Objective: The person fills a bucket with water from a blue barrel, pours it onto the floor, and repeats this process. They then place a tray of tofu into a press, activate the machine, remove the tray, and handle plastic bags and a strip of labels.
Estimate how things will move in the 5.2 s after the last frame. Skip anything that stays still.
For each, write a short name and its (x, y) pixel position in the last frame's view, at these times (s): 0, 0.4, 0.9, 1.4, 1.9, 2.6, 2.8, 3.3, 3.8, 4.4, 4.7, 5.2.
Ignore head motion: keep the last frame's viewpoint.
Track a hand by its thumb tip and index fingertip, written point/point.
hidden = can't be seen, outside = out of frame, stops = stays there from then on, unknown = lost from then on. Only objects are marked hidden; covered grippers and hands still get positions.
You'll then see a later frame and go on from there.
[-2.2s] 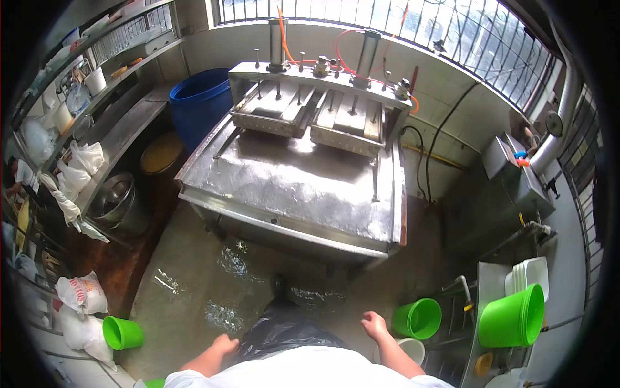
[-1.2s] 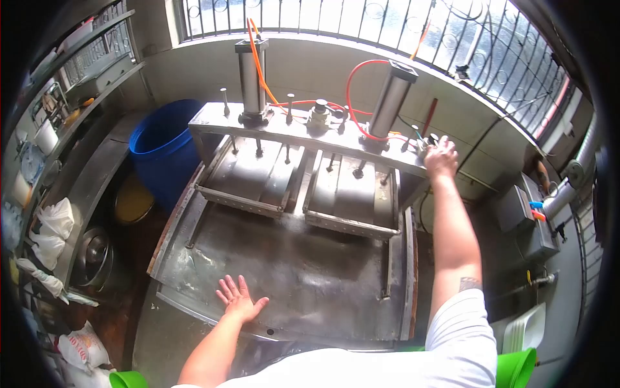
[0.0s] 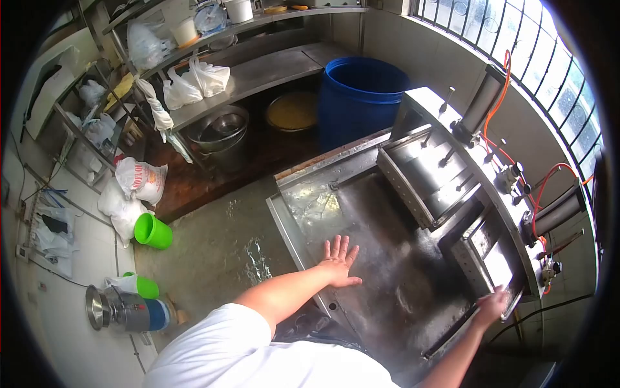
metal tofu tray: (477, 262) (476, 280) (458, 294) (432, 317) (401, 321) (380, 307) (390, 311) (406, 323) (406, 329) (426, 314) (436, 304) (457, 277)
left hand: (359, 279)/(355, 243) (363, 282)/(359, 245) (364, 282)/(358, 245) (424, 273)/(416, 270) (362, 319)/(357, 320) (308, 310)/(302, 309) (326, 353)/(318, 351) (380, 343)/(389, 318) (370, 308)/(363, 298) (408, 284)/(394, 288) (425, 265)/(413, 268) (468, 216)/(462, 217)
right hand: (507, 284)/(498, 286) (481, 287)/(478, 281) (440, 311)/(435, 311) (379, 350)/(375, 345) (367, 383)/(365, 381) (419, 357)/(440, 364) (375, 359)/(398, 357) (399, 380)/(416, 372) (402, 387)/(415, 383) (431, 364)/(432, 363) (453, 350)/(454, 349) (504, 293)/(502, 292)

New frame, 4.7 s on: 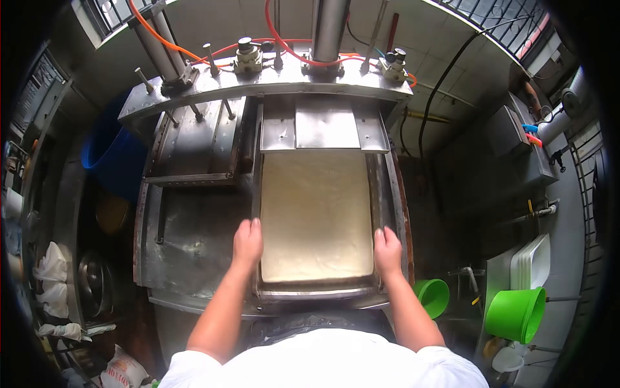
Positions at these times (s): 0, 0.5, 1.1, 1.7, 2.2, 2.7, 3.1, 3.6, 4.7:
metal tofu tray: (316, 217) (315, 171) (313, 169) (317, 169) (319, 155) (314, 144) stops
press valve lever with black knob: (401, 68) (401, 68) (399, 62) (409, 64) (409, 62) (411, 60) (406, 63) stops
left hand: (256, 217)/(255, 227) (260, 125)/(259, 130) (292, 165)/(298, 166) (305, 167)/(310, 166) (304, 168)/(311, 165) (284, 251)/(270, 235) (286, 299)/(255, 265) (287, 298)/(255, 267) (191, 365)/(190, 362)
right hand: (380, 228)/(382, 224) (366, 135)/(365, 134) (376, 40)/(399, 48) (405, 58)/(405, 50) (415, 56)/(412, 55) (413, 55)/(413, 58) (380, 173)/(384, 165) (359, 306)/(369, 282) (204, 362)/(204, 354)

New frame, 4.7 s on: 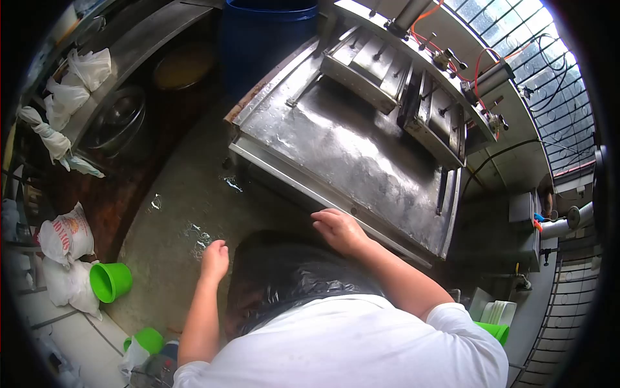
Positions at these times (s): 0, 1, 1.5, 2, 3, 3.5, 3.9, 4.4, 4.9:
metal tofu tray: (366, 76) (366, 76) (366, 76) (358, 77) (386, 157) (351, 158) (334, 129) (339, 123) (347, 112)
left hand: (226, 243)/(224, 241) (242, 159)/(234, 162) (277, 121)/(270, 123) (211, 152)/(207, 157) (337, 129)/(325, 123) (290, 175)/(289, 176) (316, 145)/(310, 127) (283, 118)/(275, 103) (305, 93)/(293, 93)
right hand: (318, 223)/(318, 215) (451, 55)/(454, 58) (389, 61)/(383, 71) (369, 78)/(365, 75) (400, 213)/(392, 220) (338, 208)/(361, 218) (364, 174)/(381, 164) (370, 173)/(386, 165) (384, 146)/(397, 141)

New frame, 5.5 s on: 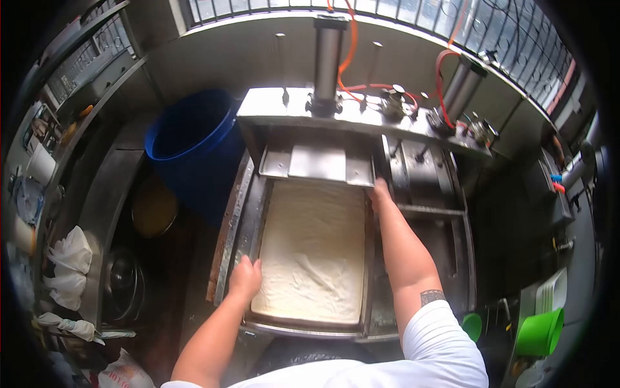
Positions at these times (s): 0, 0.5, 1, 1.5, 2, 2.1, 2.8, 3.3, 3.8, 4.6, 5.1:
metal tofu tray: (312, 252) (313, 251) (313, 255) (311, 255) (317, 212) (316, 207) (313, 196) (316, 175) stops
left hand: (259, 259)/(249, 262) (258, 268)/(248, 268) (258, 261)/(249, 267) (251, 252)/(254, 269) (273, 173)/(273, 178) (276, 161)/(277, 165) (283, 184)/(291, 189) (294, 207)/(299, 203) (315, 239)/(315, 236) (275, 323)/(258, 299) (281, 323)/(257, 301)
right hand: (368, 174)/(367, 173) (363, 160)/(361, 161) (366, 196)/(368, 192) (368, 280)/(370, 280) (369, 183)/(368, 186) (368, 172)/(366, 174) (368, 81)/(389, 81) (410, 89)/(414, 91) (411, 90)/(415, 95) (357, 313)/(359, 302) (362, 364)/(374, 336)

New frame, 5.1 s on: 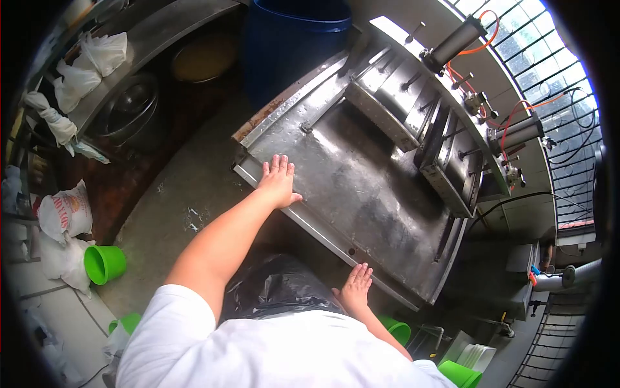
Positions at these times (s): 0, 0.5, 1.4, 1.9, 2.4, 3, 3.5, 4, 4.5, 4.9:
left hand: (299, 193)/(290, 160) (209, 280)/(195, 274) (269, 290)/(260, 277) (228, 325)/(221, 326) (329, 357)/(317, 330) (327, 377)/(335, 344) (317, 372)/(324, 346) (285, 385)/(286, 355) (234, 379)/(233, 378) (219, 359)/(222, 358)
right hand: (334, 287)/(361, 263) (331, 288)/(360, 262) (385, 303)/(400, 290) (388, 306)/(400, 294) (367, 270)/(372, 252) (367, 265)/(369, 251) (357, 272)/(370, 253) (352, 274)/(359, 263) (299, 294)/(304, 288) (274, 256)/(275, 249)

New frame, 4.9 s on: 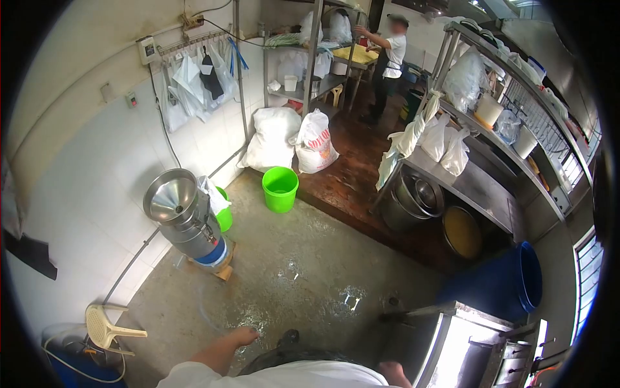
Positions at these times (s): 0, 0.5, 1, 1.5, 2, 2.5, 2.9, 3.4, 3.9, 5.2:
left hand: (258, 334)/(252, 335) (248, 366)/(243, 363) outside (272, 341)/(279, 342) (306, 329)/(313, 320) (323, 348)/(326, 327) (333, 362)/(337, 359) (328, 364)/(330, 364) (315, 367)/(319, 366) (306, 365)/(317, 362)
right hand: (380, 364)/(381, 363) (383, 360)/(388, 364) (382, 353)/(385, 353) (366, 331)/(366, 325) (362, 348)/(356, 340) (365, 356)/(368, 344) (380, 376)/(379, 373) outside/(384, 386) (386, 386)/(383, 384) (376, 374)/(375, 374)

